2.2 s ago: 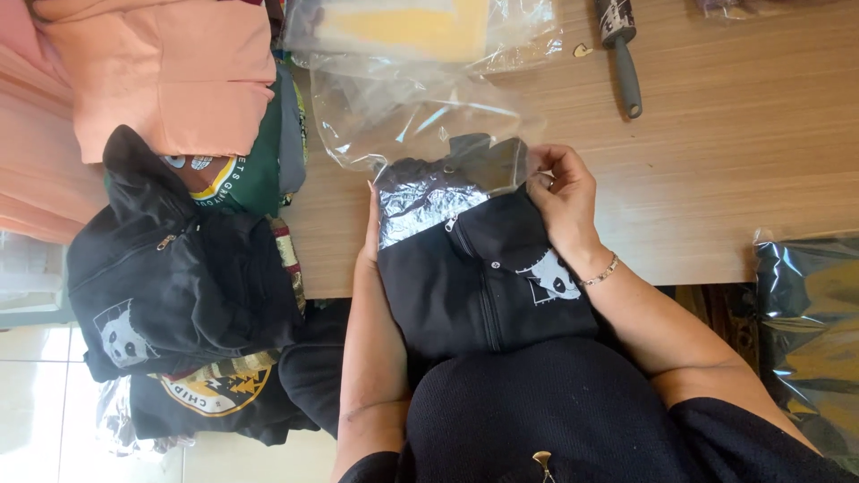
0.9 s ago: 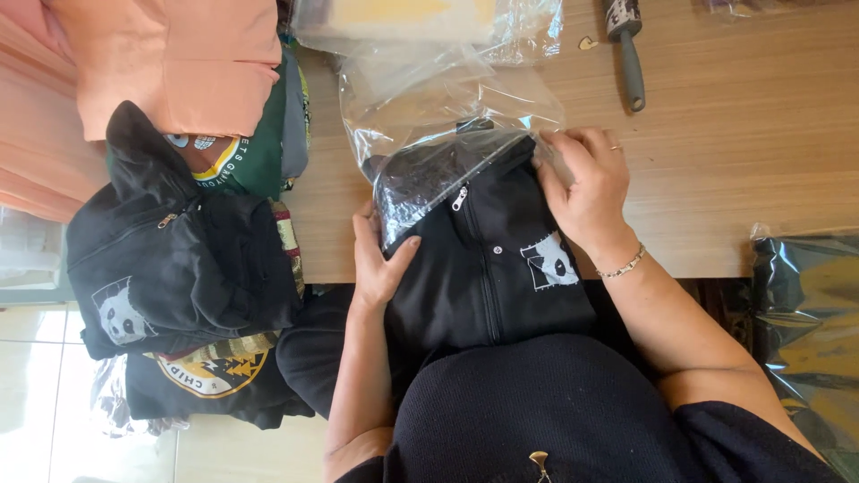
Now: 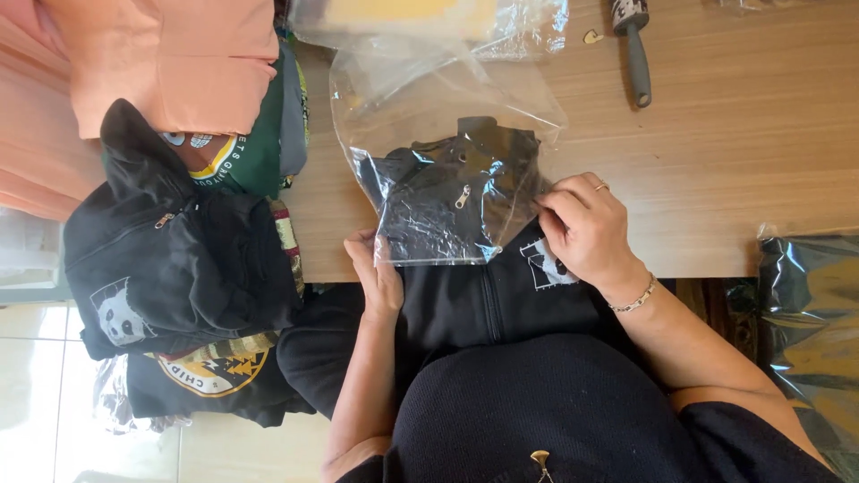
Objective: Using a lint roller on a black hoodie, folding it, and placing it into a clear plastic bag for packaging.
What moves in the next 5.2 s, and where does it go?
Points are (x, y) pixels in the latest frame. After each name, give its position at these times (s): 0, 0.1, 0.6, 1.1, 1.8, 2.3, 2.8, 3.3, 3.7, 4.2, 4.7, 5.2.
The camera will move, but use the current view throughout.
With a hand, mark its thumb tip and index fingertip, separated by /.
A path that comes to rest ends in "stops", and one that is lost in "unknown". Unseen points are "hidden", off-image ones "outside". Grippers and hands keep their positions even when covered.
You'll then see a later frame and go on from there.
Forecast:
folded black panda hoodie: (479, 239) (479, 240) (487, 229) (502, 154) (504, 159) (504, 159) (504, 159) (504, 159) (504, 159) (504, 159) (507, 157) (513, 161)
clear plastic bag: (443, 154) (445, 157) (454, 137) (481, 57) (494, 70) (500, 59) (500, 60) (504, 64) (504, 63) (505, 63) (504, 61) (511, 58)
left hand: (375, 241)/(374, 233) (378, 238)/(383, 240) (429, 243)/(395, 226) (437, 133)/(410, 139) (443, 162)/(436, 161) (487, 155)/(474, 163) (487, 156)/(473, 168) (526, 169)/(496, 151) (523, 140)/(520, 129) (536, 136)/(543, 127) (522, 125)/(539, 124) (564, 134)/(570, 119)
right hand: (542, 200)/(539, 205) (543, 206)/(548, 216) (510, 237)/(542, 164) (546, 133)/(582, 117) (550, 151)/(553, 152) (494, 147)/(503, 145) (568, 132)/(566, 116) (568, 130)/(568, 131) (578, 132)/(572, 125) (591, 128)/(590, 115) (562, 143)/(583, 106) (556, 154)/(596, 99)

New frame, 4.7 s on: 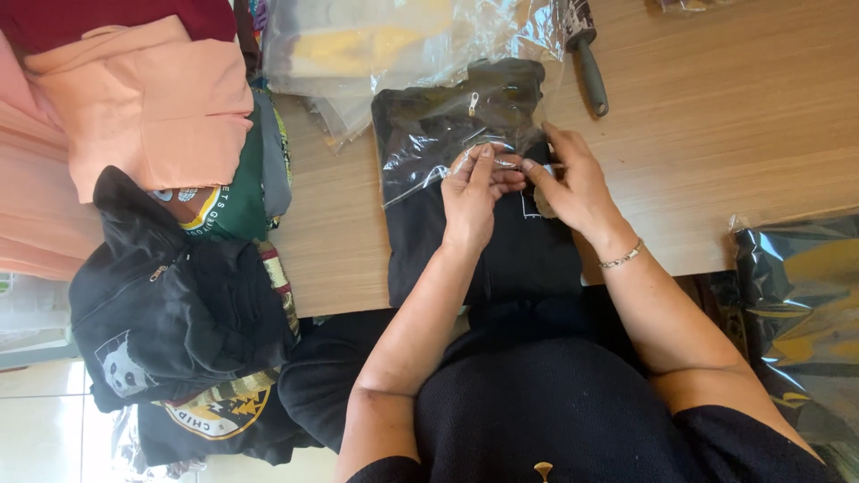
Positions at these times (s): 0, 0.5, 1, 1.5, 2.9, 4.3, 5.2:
folded black panda hoodie: (475, 181) (478, 185) (475, 184) (474, 183) (472, 188) (482, 221) (468, 196)
clear plastic bag: (462, 91) (464, 90) (463, 90) (461, 89) (461, 91) (476, 110) (450, 111)
left hand: (487, 148)/(503, 145) (524, 155)/(528, 140) (523, 162)/(523, 156) (533, 154)/(532, 159) (551, 182)/(539, 150) (424, 186)/(421, 194) (421, 216)/(389, 199)
right hand: (527, 161)/(544, 124) (522, 173)/(551, 119) (536, 171)/(559, 127) (525, 171)/(558, 124) (556, 133)/(557, 133) (535, 181)/(556, 164) (524, 187)/(550, 178)

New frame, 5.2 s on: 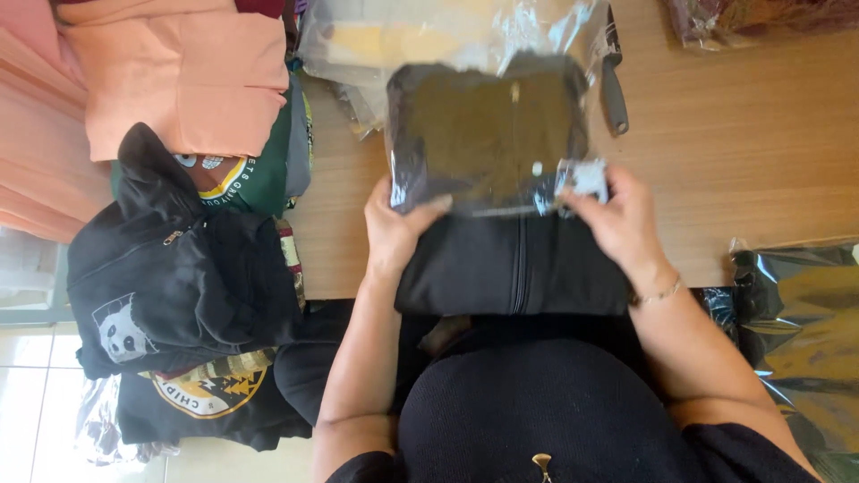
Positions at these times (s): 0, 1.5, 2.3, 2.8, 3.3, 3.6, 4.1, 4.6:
folded black panda hoodie: (503, 188) (518, 167) (537, 89) (536, 42) (537, 24) (491, 113) (479, 139) (481, 182)
clear plastic bag: (493, 107) (512, 125) (537, 139) (534, 79) (538, 53) (492, 113) (477, 139) (479, 182)
left hand: (454, 203)/(423, 185) (462, 213)/(438, 207) (375, 25)/(377, 51) (354, 27)/(358, 40) outside (350, 69)/(344, 64) (427, 211)/(407, 216) (360, 191)/(352, 226)
right hand: (552, 187)/(576, 182) (570, 219)/(596, 166) (712, 37)/(726, 33) unknown

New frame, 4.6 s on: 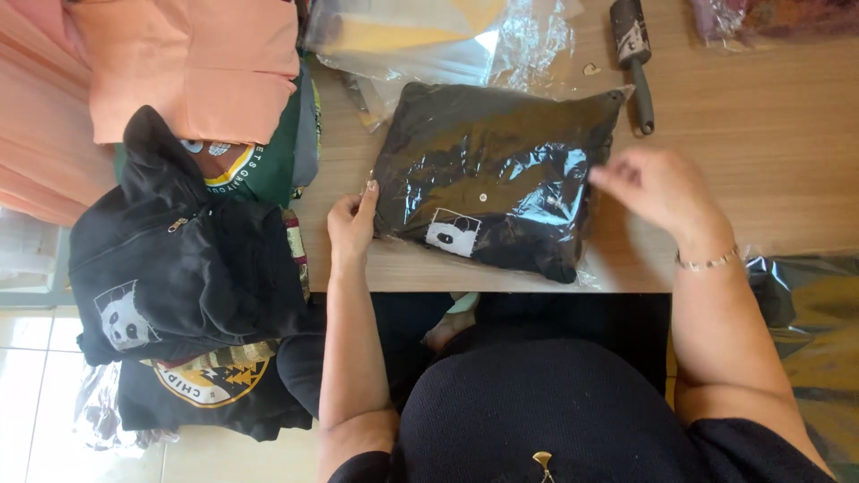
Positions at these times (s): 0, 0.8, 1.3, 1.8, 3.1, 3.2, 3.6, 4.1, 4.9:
folded black panda hoodie: (494, 178) (489, 181) (491, 184) (482, 201) (506, 205) (504, 202) (504, 204) (500, 181) (497, 153)
clear plastic bag: (491, 178) (489, 181) (489, 184) (480, 198) (506, 203) (504, 200) (504, 201) (502, 176) (497, 150)
left hand: (370, 183)/(360, 218) (383, 219)/(384, 226) (359, 202)/(362, 209) (361, 143)/(363, 160) (505, 159)/(481, 107) (502, 154)/(483, 105) (464, 168)/(435, 126) (447, 204)/(403, 161) (491, 184)/(483, 146)
right hand: (590, 179)/(606, 184) (569, 130)/(600, 102) (575, 150)/(611, 136) (550, 165)/(575, 147) (554, 97)/(584, 57) (498, 161)/(517, 101) (544, 183)/(575, 138) (562, 192)/(596, 149) (495, 209)/(508, 157)

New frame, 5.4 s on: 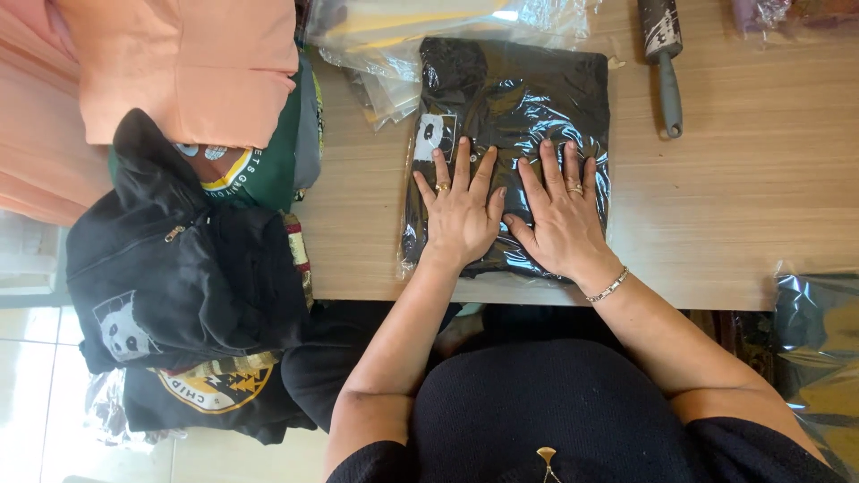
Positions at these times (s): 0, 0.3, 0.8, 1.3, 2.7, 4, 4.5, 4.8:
folded black panda hoodie: (510, 158) (510, 156) (508, 165) (511, 165) (511, 209) (521, 187) stops
clear plastic bag: (510, 156) (510, 153) (508, 163) (511, 161) (511, 207) (521, 187) stops
left hand: (502, 190)/(492, 149) (489, 185)/(485, 152) (425, 57)/(409, 89) (437, 34)/(412, 14) (456, 105)/(418, 114) (378, 228)/(376, 224) (403, 195)/(392, 194) (391, 186)/(388, 185)
right hand: (504, 219)/(520, 161) (505, 220)/(520, 164) (583, 65)/(610, 43) (622, 39)/(612, 7) (573, 90)/(579, 103) (592, 61)/(626, 24) (551, 198)/(575, 161) (551, 195)/(575, 159)

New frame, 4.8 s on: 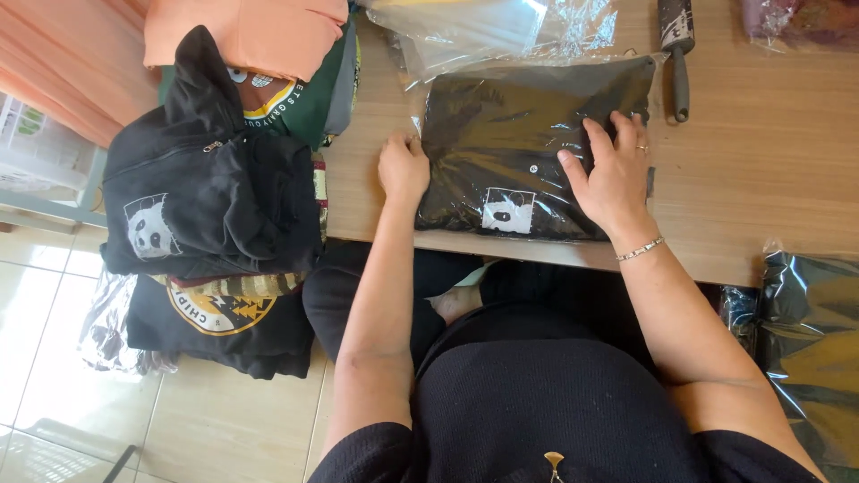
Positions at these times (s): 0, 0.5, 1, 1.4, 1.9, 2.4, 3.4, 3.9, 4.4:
lint roller with gray handle: (676, 50) (676, 50) (676, 50) (676, 50) (680, 58) (610, 82) (628, 144) (641, 149) (585, 136)
left hand: (415, 143)/(411, 143) (433, 117)/(414, 133) (412, 120)/(409, 133) (427, 126)/(393, 107) (468, 158)/(450, 130) (448, 159)/(439, 135) stops
right hand: (564, 155)/(590, 124) (618, 150)/(648, 129) (623, 146)/(645, 128) (563, 173)/(596, 127) (680, 76)/(705, 68) (610, 111)/(615, 99) (631, 180)/(641, 157) (652, 188)/(647, 166) (603, 167)/(605, 159)

